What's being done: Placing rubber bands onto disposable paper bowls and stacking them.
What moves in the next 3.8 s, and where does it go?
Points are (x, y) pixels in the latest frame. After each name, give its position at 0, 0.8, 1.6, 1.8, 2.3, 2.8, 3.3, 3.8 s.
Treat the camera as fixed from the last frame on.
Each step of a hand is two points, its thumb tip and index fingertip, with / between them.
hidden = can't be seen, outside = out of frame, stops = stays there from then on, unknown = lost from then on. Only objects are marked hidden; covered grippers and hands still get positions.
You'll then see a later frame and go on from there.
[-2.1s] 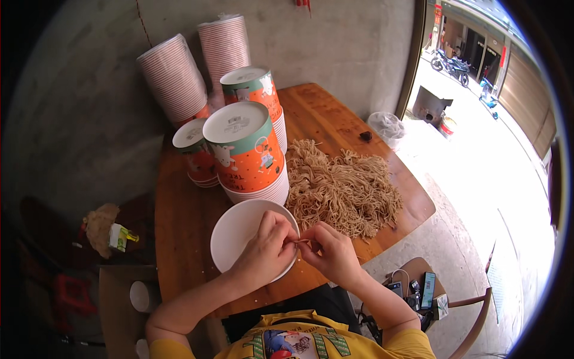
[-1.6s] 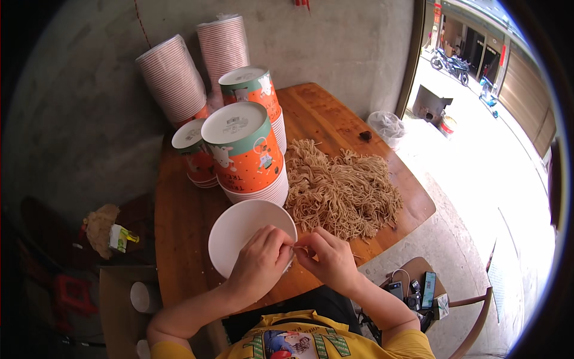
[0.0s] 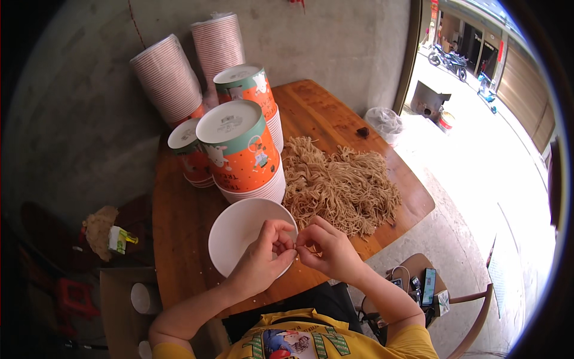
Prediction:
tan elastic string: (297, 248) (296, 246) (300, 246) (300, 246) (299, 249) (305, 246) (255, 259) (244, 250)
left hand: (294, 251)/(290, 232) (293, 250)/(289, 236) (290, 250)/(287, 236) (289, 249)/(286, 235) (288, 248)/(286, 235) (282, 268)/(273, 257) (236, 278)/(234, 275) (247, 260)/(242, 260)
right hand: (300, 251)/(305, 245) (300, 250)/(299, 246) (310, 240)/(310, 240) (311, 243)/(311, 242) (300, 253)/(302, 243) (319, 248)/(320, 243) (255, 245)/(258, 239) (248, 244)/(252, 238)

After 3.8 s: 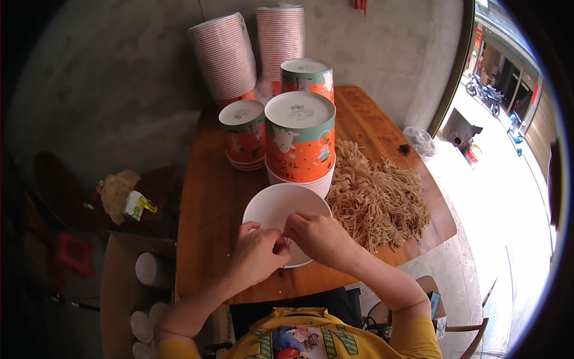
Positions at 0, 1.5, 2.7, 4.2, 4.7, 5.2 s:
orange and green paper bowl: (285, 223) (268, 225) (292, 225) (268, 226) (272, 226) (273, 226)
tan elastic string: (285, 240) (312, 218) (320, 220) (261, 210) (269, 209) (275, 201)
left hand: (286, 250)/(280, 249) (232, 218)/(236, 216) (315, 225)/(313, 224) (258, 246)/(264, 230) (265, 244)/(274, 232) (278, 247)/(283, 231)
right hand: (290, 233)/(296, 229) (377, 215)/(371, 221) (327, 224)/(319, 213) (284, 245)/(292, 239) (287, 257)/(288, 248) (297, 246)/(305, 240)

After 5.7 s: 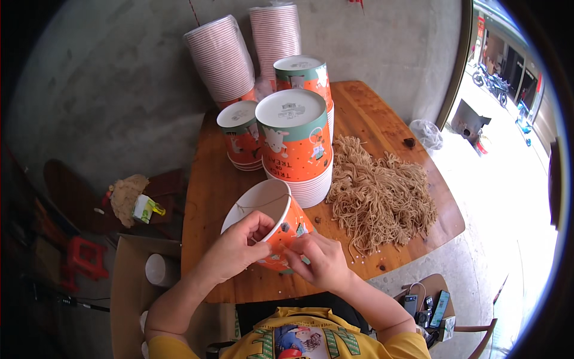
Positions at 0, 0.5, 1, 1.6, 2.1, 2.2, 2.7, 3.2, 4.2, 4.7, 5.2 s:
orange and green paper bowl: (267, 225) (266, 226) (264, 228) (277, 232) (278, 232) (276, 231) (279, 231) stops
tan elastic string: (267, 202) (266, 205) (266, 207) (308, 243) (319, 223) (319, 223) (304, 220) (320, 211) (322, 231) (325, 237) (316, 236)
left hand: (271, 247)/(277, 232) (274, 248)/(281, 228) (280, 251)/(288, 233) (306, 249)/(304, 248) (309, 228)/(310, 233) (314, 226)/(314, 231) (320, 232)/(324, 232) (325, 233)/(329, 237) (322, 236)/(320, 226) (321, 242)/(319, 233) (318, 246)/(316, 234)
right hand: (289, 251)/(296, 248) (288, 242)/(297, 240) (289, 243)/(299, 240) (319, 259)/(325, 251) (333, 226)/(335, 219) (330, 226)/(330, 216) (326, 228)/(315, 224) (339, 214)/(334, 205) (334, 238)/(332, 229) (334, 239)/(335, 233) (326, 248)/(326, 239)

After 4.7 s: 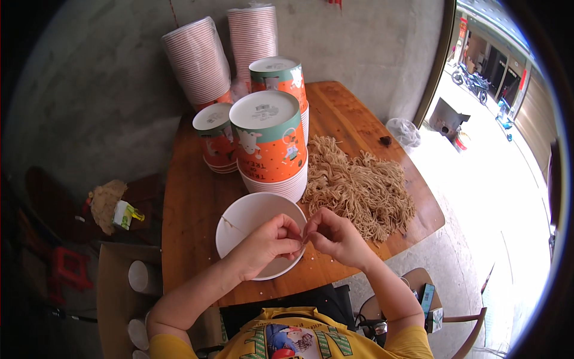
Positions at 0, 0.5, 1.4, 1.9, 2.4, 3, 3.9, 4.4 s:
orange and green paper bowl: (260, 235) (258, 235) (258, 233) (256, 232) (254, 235) (254, 235) (259, 237) (249, 227)
tan elastic string: (302, 237) (293, 236) (286, 229) (286, 230) (293, 234) (292, 235) (296, 229) (283, 227)
left hand: (298, 242)/(296, 233) (295, 246)/(292, 234) (291, 247)/(289, 239) (290, 244)/(285, 238) (295, 243)/(288, 231) (297, 246)/(292, 235) (300, 267)/(293, 248) (279, 262)/(282, 249)
right hand: (311, 238)/(312, 232) (303, 248)/(303, 239) (304, 247)/(308, 239) (302, 245)/(305, 240) (301, 244)/(306, 239) (302, 246)/(303, 239) (317, 244)/(318, 239) (303, 245)/(299, 239)

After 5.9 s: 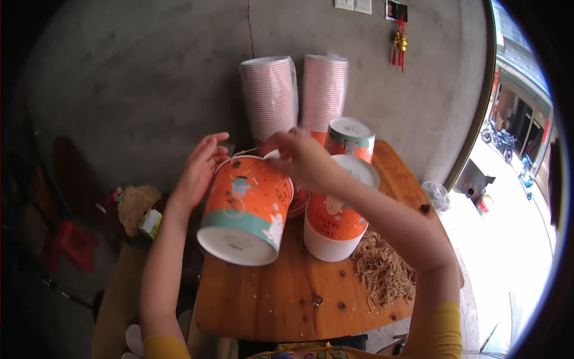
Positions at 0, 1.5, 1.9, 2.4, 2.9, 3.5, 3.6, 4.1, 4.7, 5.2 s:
orange and green paper bowl: (247, 208) (287, 143) (291, 165) (266, 216) (269, 216) stops
orange and green paper bowl: (342, 201) (342, 201) (342, 201) (342, 201) (342, 199) (348, 168) (357, 151) (355, 254) (302, 263) (303, 264)
short stack of paper bowls: (299, 201) (299, 201) (291, 195) (270, 249) (277, 246) (295, 254) stops
tan elastic string: hidden hidden hidden hidden hidden hidden hidden (406, 262) (356, 300) (308, 327)
left hand: (223, 145)/(232, 143) (261, 143)/(266, 142) (263, 143)/(271, 148) (218, 188)/(232, 184) (264, 233)/(253, 201) (331, 248)/(310, 215) (334, 247)/(311, 210) (331, 298)/(338, 289) (311, 303)/(318, 287) (312, 336)/(313, 320)
right hand: (268, 168)/(269, 157) (307, 109)/(306, 112) (298, 158)/(300, 143) (284, 194)/(278, 183) (332, 199)/(330, 162) (344, 150)/(345, 133) (369, 132)/(366, 115) (406, 262)/(402, 253) (357, 310)/(357, 304) (315, 329)/(317, 325)

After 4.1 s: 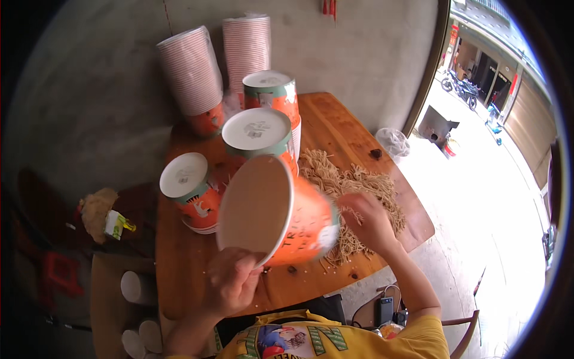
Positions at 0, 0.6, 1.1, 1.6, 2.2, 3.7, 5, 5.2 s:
orange and green paper bowl: (278, 214) (230, 232) (232, 232) (232, 232) (232, 233) (225, 231) stops
tan elastic string: (352, 214) (303, 264) (251, 300) (260, 283) (256, 269) (311, 281) (311, 280) (258, 260)
left hand: (258, 267)/(260, 256) (249, 274)/(248, 256) (258, 310)/(257, 292) (250, 300)/(245, 301) (222, 273)/(227, 258) (235, 268)/(238, 255) (246, 254)/(245, 253) (241, 237)/(242, 238)
right hand: (351, 214)/(345, 205) (306, 275)/(304, 267) (257, 302)/(259, 297) (285, 273)/(276, 257) (261, 275)/(263, 273) (256, 270)/(261, 265) (254, 264)/(262, 259) (263, 273)/(268, 268)

